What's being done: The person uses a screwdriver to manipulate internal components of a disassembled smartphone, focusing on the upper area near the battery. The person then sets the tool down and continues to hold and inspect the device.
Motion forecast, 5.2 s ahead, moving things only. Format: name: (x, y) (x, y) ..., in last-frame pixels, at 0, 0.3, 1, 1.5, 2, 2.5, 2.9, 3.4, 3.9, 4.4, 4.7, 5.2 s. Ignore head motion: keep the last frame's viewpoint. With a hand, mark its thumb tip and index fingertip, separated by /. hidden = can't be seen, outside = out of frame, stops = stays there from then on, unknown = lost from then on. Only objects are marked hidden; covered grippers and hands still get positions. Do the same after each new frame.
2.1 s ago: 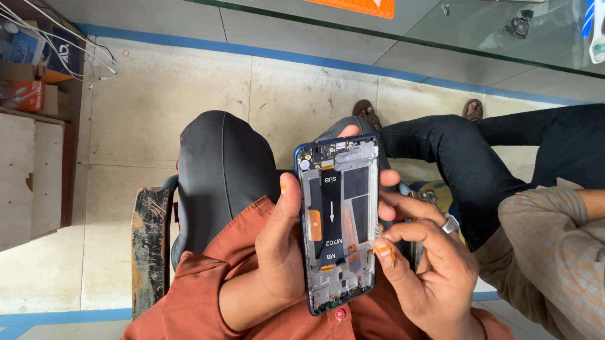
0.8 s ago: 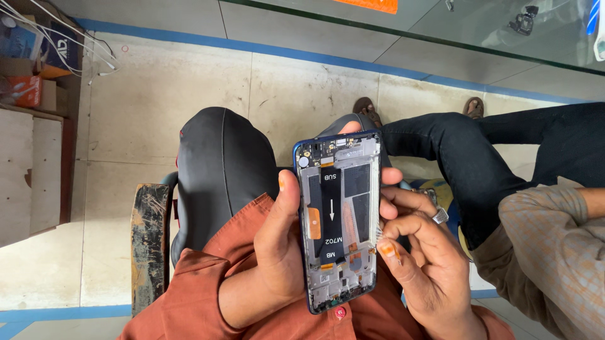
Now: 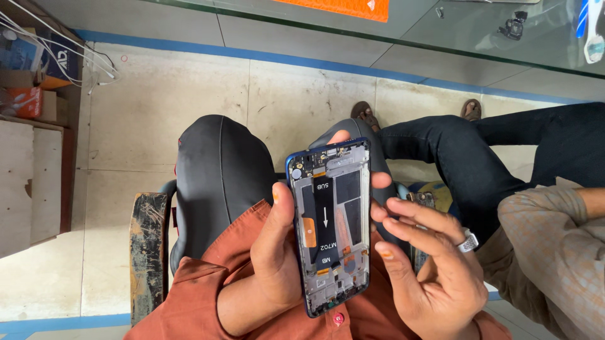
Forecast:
left hand: (273, 180)/(340, 135) (287, 190)/(340, 144) (270, 168)/(341, 132) (264, 163)/(339, 131) (265, 162)/(337, 133) (263, 163)/(337, 133) (262, 163)/(336, 135) (263, 163)/(335, 135) (267, 163)/(340, 136) (275, 167)/(347, 140) stops
right hand: (381, 240)/(394, 220) (352, 255)/(391, 216) (389, 229)/(403, 222) (392, 255)/(398, 251) (396, 248)/(383, 244) (397, 247)/(382, 244) (398, 251)/(386, 252) (393, 256)/(383, 255) (378, 252)/(383, 239) (363, 238)/(364, 231) (374, 234)/(381, 239) (371, 241)/(385, 250)

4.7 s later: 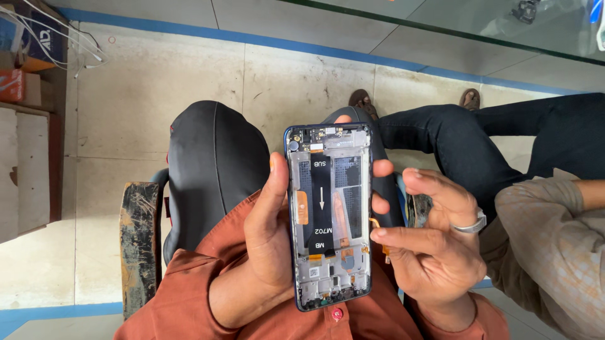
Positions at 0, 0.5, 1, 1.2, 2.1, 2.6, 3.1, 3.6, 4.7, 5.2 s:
disassembled smartphone frame: (329, 215) (330, 215) (332, 215) (333, 207) (363, 151) (391, 141) (376, 145) (367, 155) (368, 157) (373, 161)
left hand: (270, 153)/(347, 126) (271, 152)/(346, 128) (272, 150)/(350, 125) (274, 140)/(352, 114) (315, 89)/(387, 81) (344, 106)/(431, 113) (329, 113)/(410, 129) (324, 122)/(400, 141) (331, 119)/(402, 151) (339, 125)/(405, 159)
right hand: (372, 224)/(380, 229) (369, 231)/(383, 240) (373, 228)/(384, 237) (375, 217)/(387, 224) (375, 216)/(370, 212) (393, 203)/(388, 202) (455, 99)/(441, 75) (388, 83)/(377, 74) (370, 90)/(365, 92) (375, 97)/(381, 112)

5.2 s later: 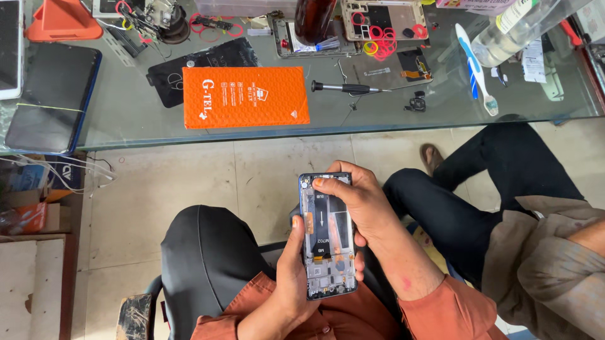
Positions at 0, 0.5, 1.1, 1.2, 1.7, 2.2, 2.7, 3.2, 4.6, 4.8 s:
left hand: (292, 214)/(352, 229) (292, 214)/(354, 231) (284, 213)/(348, 221) (282, 214)/(345, 216) (278, 212)/(341, 217) (286, 217)/(351, 223) (279, 211)/(346, 216) (275, 212)/(346, 218) (290, 217)/(349, 221) (293, 211)/(353, 220)
right hand: (320, 182)/(329, 192) (320, 183)/(329, 193) (352, 180)/(333, 184) (370, 185)/(339, 187) (354, 228)/(354, 207) (339, 198)/(340, 186) (323, 173)/(308, 170) (321, 172)/(311, 172) (311, 174)/(318, 178) (325, 172)/(325, 178)

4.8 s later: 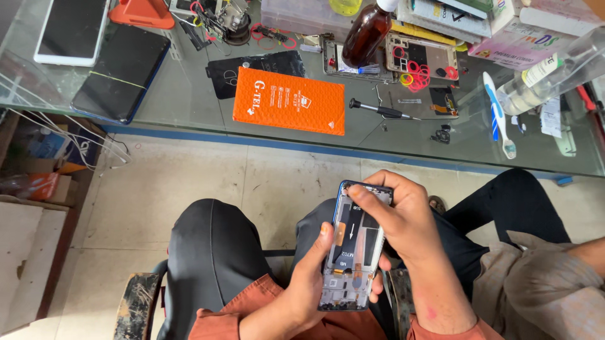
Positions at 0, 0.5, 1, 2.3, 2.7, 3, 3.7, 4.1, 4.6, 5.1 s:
disassembled smartphone frame: (356, 246) (358, 248) (355, 245) (356, 237) (351, 239) (347, 236) (353, 236) (348, 241) stops
left hand: (322, 222)/(377, 240) (321, 219)/(384, 239) (318, 215)/(385, 235) (313, 214)/(382, 220) (311, 223)/(369, 226) (309, 219)/(361, 226) (312, 220)/(352, 224) (311, 222)/(360, 226) (312, 225)/(357, 227) (308, 221)/(371, 240)
right hand: (357, 190)/(356, 195) (370, 187)/(363, 189) (389, 240)/(386, 255) (431, 262)/(425, 259) (352, 284)/(360, 269) (356, 259)/(355, 250) (356, 261)/(364, 250) (355, 276)/(364, 265) (360, 267)/(365, 257) (382, 260)/(376, 244)

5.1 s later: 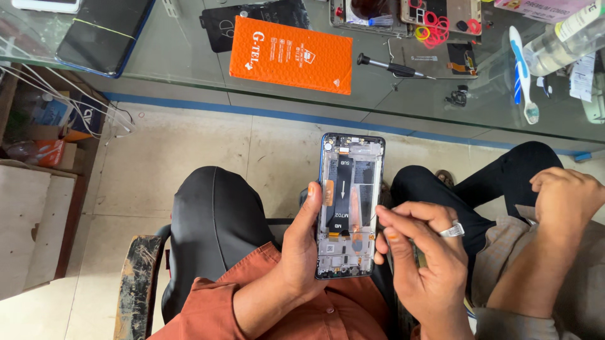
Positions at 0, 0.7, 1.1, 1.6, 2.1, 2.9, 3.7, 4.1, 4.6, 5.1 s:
left hand: (309, 184)/(375, 206) (312, 192)/(358, 195) (313, 191)/(363, 194) (310, 187)/(362, 192) (311, 188)/(362, 194) (304, 189)/(365, 200) (304, 182)/(359, 188) (311, 188)/(353, 189) (322, 201)/(346, 196) (325, 202)/(346, 197)
right hand: (385, 227)/(380, 210) (356, 247)/(375, 219) (359, 239)/(371, 222) (376, 235)/(379, 224) (363, 237)/(379, 221) (370, 234)/(391, 216) (348, 194)/(341, 172) (325, 201)/(310, 177) (381, 186)/(345, 167) (358, 191)/(328, 180)

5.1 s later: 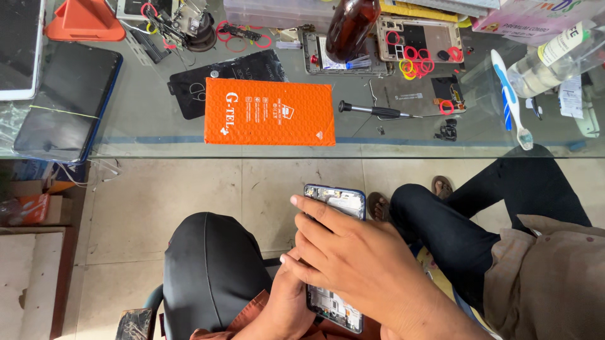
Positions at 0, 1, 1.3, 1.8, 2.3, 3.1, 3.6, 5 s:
disassembled smartphone frame: (335, 258) (337, 257) (339, 269) (346, 282) (347, 285) (327, 276) stops
left hand: (307, 251)/(329, 240) (307, 257)/(332, 245) (311, 251)/(343, 248) (302, 256)/(347, 253) (306, 257)/(347, 257) (290, 250)/(346, 251) (285, 244)/(340, 243) (288, 247)/(342, 245)
right hand: (338, 245)/(305, 237) (358, 236)/(317, 226) (393, 279)/(397, 231) (383, 291)/(391, 257) (384, 297)/(392, 264) (376, 276)/(380, 245) (451, 147)/(462, 132) (379, 151)/(383, 131)

